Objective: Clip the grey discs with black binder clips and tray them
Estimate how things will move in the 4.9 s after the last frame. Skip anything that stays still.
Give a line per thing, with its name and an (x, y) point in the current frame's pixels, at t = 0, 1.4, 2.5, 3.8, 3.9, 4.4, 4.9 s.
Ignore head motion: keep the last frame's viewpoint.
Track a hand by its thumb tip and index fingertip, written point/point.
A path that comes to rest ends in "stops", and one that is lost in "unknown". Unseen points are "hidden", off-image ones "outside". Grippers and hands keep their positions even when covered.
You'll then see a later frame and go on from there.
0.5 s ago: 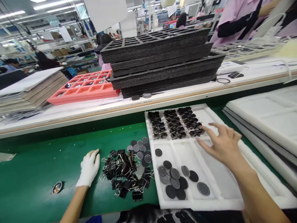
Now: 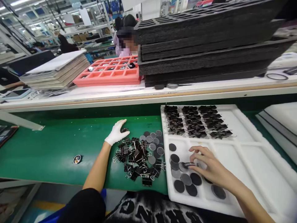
grey disc: (187, 165) hidden (127, 135) (125, 135) (125, 135) (127, 134) (129, 136)
black binder clip: hidden hidden (136, 138) (140, 133) (139, 136) stops
left hand: (141, 131)/(139, 120) (144, 135)/(142, 133) (140, 132)/(138, 121) (146, 140)/(147, 137) (141, 131)/(143, 128) (141, 131)/(139, 127) (140, 134)/(140, 130)
right hand: (201, 163)/(205, 163) (150, 138)/(153, 137) (146, 130)/(146, 128) (147, 124)/(147, 123) (146, 128)/(145, 126) (142, 115)/(143, 115) (144, 116)/(145, 116)

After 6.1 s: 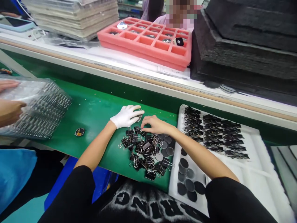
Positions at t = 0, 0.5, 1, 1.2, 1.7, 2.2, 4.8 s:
grey disc: (139, 118) (138, 116) (139, 121) (141, 120) (143, 120) (141, 114) (249, 131)
black binder clip: (139, 119) (133, 115) (134, 120) (135, 121) (138, 121) (136, 114) (245, 130)
black binder clip: (143, 131) (147, 118) (147, 121) (147, 121) (146, 121) (144, 113) (254, 132)
round watch part with orange circuit: (80, 132) (80, 132) (80, 132) (80, 132) (80, 132) (80, 132) (100, 121)
left hand: (151, 118)/(155, 113) (149, 121)/(149, 110) (149, 125)/(147, 118) (151, 124)/(148, 118) (154, 124)/(151, 118) (153, 116)/(152, 112) (119, 122)/(114, 116)
right hand: (155, 131)/(155, 130) (164, 114)/(164, 118) (158, 104)/(159, 104) (163, 105)/(164, 103) (164, 105)/(164, 104) (161, 103)/(157, 104) (253, 144)/(247, 134)

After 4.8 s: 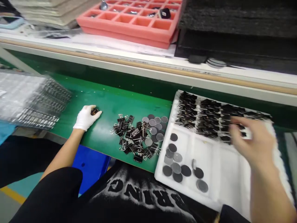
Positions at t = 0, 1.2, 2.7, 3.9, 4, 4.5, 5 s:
round watch part with orange circuit: (95, 111) (137, 107) hidden hidden hidden hidden hidden
left hand: (112, 112)/(108, 107) (153, 113)/(154, 95) (146, 106)/(144, 102) (150, 112)/(149, 106) (151, 113)/(150, 106) (151, 113)/(151, 106) (148, 107)/(154, 103)
right hand: (244, 127)/(238, 117) (151, 105)/(153, 103) (152, 102)/(156, 107) (158, 94)/(160, 93) (158, 94)/(161, 93) (159, 92)/(160, 92) (152, 120)/(156, 124)

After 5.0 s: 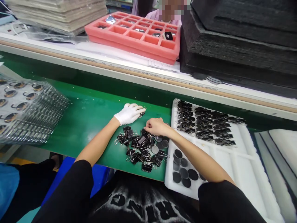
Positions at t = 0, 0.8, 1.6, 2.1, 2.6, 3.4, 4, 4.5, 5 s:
grey disc: (140, 116) (138, 114) (136, 113) (137, 113) (140, 115) (134, 107) (133, 108) (131, 105) (182, 113)
black binder clip: (142, 114) (133, 111) (132, 112) (132, 113) (136, 115) (130, 107) (130, 108) (128, 105) (178, 113)
black binder clip: (144, 132) (147, 122) (144, 115) (145, 115) (144, 115) (137, 106) (137, 108) (135, 105) (186, 113)
left hand: (152, 114)/(157, 110) (146, 113)/(146, 108) (146, 114)/(145, 108) (145, 115)/(144, 109) (150, 117)/(149, 111) (141, 100)/(141, 111) (142, 101)/(140, 113) (140, 98)/(143, 106) (140, 96)/(142, 102)
right hand: (158, 128)/(162, 131) (160, 116)/(166, 121) (156, 98)/(159, 103) (156, 97)/(156, 98) (159, 98)/(157, 98) (151, 108)/(153, 106) (151, 111)/(152, 108) (150, 111)/(152, 108) (205, 122)/(200, 117)

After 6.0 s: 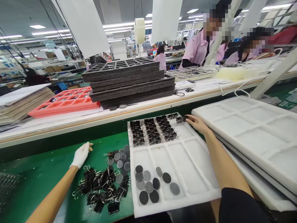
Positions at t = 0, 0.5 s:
right hand: (196, 118)/(197, 116) (190, 116)/(190, 115)

